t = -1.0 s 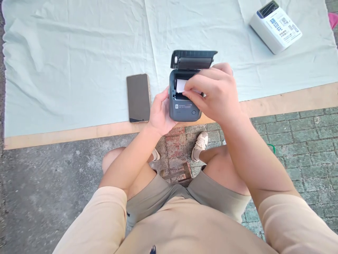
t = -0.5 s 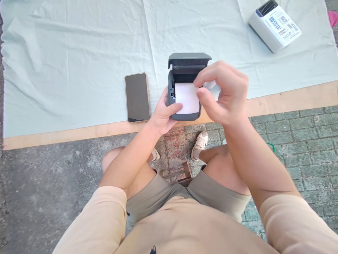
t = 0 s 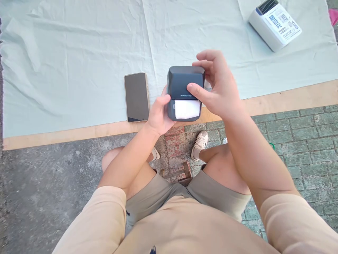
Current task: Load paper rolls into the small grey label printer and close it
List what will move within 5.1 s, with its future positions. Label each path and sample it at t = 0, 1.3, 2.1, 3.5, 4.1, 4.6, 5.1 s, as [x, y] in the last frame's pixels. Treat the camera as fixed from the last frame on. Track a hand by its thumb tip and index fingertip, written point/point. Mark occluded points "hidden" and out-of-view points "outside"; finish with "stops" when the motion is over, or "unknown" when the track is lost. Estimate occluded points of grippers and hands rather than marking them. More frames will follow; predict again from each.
paper roll with wide black core: [187, 107] [193, 94] [263, 59] [255, 77] stops
paper roll with narrow core: [212, 80] [212, 80] [212, 80] [217, 74] [191, 84] [181, 88] [189, 94]
left hand: [172, 87]/[180, 81] [182, 95]/[183, 84] [170, 83]/[183, 87] [173, 84]/[184, 82] [177, 87]/[179, 79] [170, 81]/[181, 84] [187, 100]/[182, 84]
right hand: [188, 86]/[191, 61] [191, 96]/[186, 83] [240, 70]/[246, 59] [211, 82]/[217, 68] [187, 88]/[185, 82] [175, 94]/[182, 98] unknown

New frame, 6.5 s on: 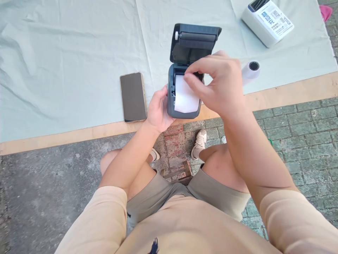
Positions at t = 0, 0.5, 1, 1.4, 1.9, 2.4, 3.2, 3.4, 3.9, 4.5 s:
paper roll with wide black core: [250, 71] [250, 71] [250, 71] [250, 71] [266, 51] [184, 76] [185, 82] [181, 86] [186, 90] [180, 107]
paper roll with narrow core: [187, 85] [212, 54] [214, 73] [213, 76] stops
left hand: [166, 81]/[179, 84] [170, 85]/[175, 87] [165, 82]/[175, 86] [164, 80]/[176, 85] [167, 82]/[176, 84] [171, 86]/[173, 86] [172, 86]/[174, 86] [168, 82]/[176, 85] [182, 100]/[176, 87] [159, 82]/[176, 85]
right hand: [186, 75]/[193, 81] [210, 71]/[209, 45] [199, 79]/[209, 61] [246, 67]/[265, 54] [261, 49]/[268, 37] [190, 88]/[180, 79] [193, 87]/[189, 86] [188, 93]/[185, 96] unknown

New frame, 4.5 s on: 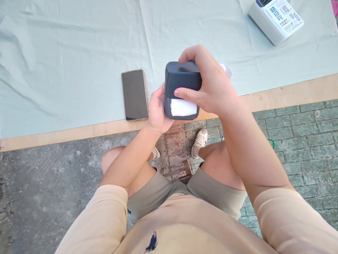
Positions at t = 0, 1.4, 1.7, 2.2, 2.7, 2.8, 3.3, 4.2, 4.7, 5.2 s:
paper roll with wide black core: [183, 106] [191, 88] hidden [261, 60] [262, 73] [261, 77] stops
paper roll with narrow core: [224, 71] [224, 71] [224, 71] [224, 71] [224, 71] [224, 71] [224, 71] [220, 56] [191, 84] [187, 95]
left hand: [161, 80]/[179, 83] [179, 88]/[180, 83] [169, 81]/[178, 84] [169, 80]/[177, 83] [170, 81]/[177, 83] [170, 81]/[178, 82] [172, 80]/[180, 82] [172, 83]/[177, 84] [174, 83]/[179, 83] [184, 95]/[179, 85]
right hand: [179, 92]/[178, 70] [196, 92]/[186, 82] [258, 46]/[259, 30] [239, 69]/[255, 59] [239, 86]/[266, 54] [241, 83]/[272, 47] [234, 70]/[250, 56] [216, 75]/[234, 48] [187, 86]/[181, 90] [211, 67]/[210, 67]

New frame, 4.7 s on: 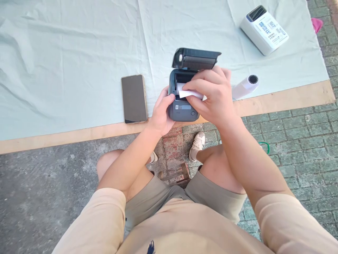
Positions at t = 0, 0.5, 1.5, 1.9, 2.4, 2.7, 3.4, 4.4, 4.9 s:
paper roll with wide black core: [246, 86] [246, 86] [246, 86] [246, 86] [246, 86] [246, 86] [251, 82] [192, 89] [188, 92]
paper roll with narrow core: [189, 90] [185, 100] [183, 93] [194, 95] [228, 73] [216, 80] [215, 84] stops
left hand: [173, 88]/[178, 88] [183, 99]/[178, 90] [162, 80]/[178, 87] [186, 97]/[183, 88] [172, 88]/[177, 90] [173, 89]/[177, 89] [175, 89]/[178, 88] [180, 93]/[179, 87] [185, 100]/[179, 88]
right hand: [186, 91]/[179, 95] [207, 75]/[207, 75] [194, 81]/[212, 77] [188, 97]/[188, 88] [227, 70]/[225, 61] [202, 83]/[206, 78] [237, 85]/[261, 74] [193, 89]/[185, 86] [206, 74]/[201, 62]

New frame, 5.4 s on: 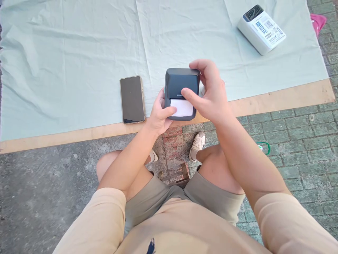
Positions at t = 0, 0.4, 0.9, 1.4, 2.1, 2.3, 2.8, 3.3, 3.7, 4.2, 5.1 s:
paper roll with wide black core: [182, 107] [179, 107] [178, 92] [185, 98] [253, 66] [246, 73] [250, 81] stops
paper roll with narrow core: [210, 84] [210, 84] [210, 84] [210, 84] [210, 84] [210, 84] [210, 84] [212, 84] [208, 74] [188, 90] [179, 93]
left hand: [180, 103]/[175, 89] [159, 83]/[175, 87] [160, 83]/[173, 88] [176, 99]/[175, 91] [168, 91]/[172, 92] [169, 90]/[172, 91] [170, 90]/[173, 90] [170, 91]/[173, 90] [171, 91]/[174, 89] [176, 93]/[174, 90] [176, 98]/[172, 90]
right hand: [184, 88]/[185, 67] [181, 94]/[178, 71] [187, 75]/[194, 75] [187, 97]/[179, 82] [243, 71]/[262, 52] [235, 81]/[241, 70] [246, 81]/[274, 56] [207, 88]/[211, 79] [202, 87]/[205, 64] [195, 97]/[185, 89] [178, 99]/[180, 105]

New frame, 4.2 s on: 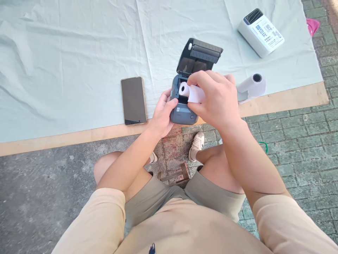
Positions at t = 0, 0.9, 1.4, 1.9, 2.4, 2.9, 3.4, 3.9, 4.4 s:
paper roll with narrow core: [191, 92] [183, 95] [185, 113] [183, 112] [182, 114] [183, 92] [189, 99] [223, 71] [211, 83]
left hand: [179, 95]/[176, 91] [179, 99]/[174, 91] [182, 111]/[177, 92] [168, 92]/[176, 91] [165, 91]/[177, 91] [164, 85]/[180, 91] [180, 98]/[181, 92] [173, 93]/[178, 94] [173, 92]/[179, 94]
right hand: [197, 99]/[187, 91] [182, 100]/[182, 106] [220, 62]/[207, 61] [180, 98]/[191, 72] [187, 107]/[185, 76] [195, 66]/[208, 76] [187, 102]/[182, 88] [216, 66]/[219, 65] [202, 88]/[206, 78]

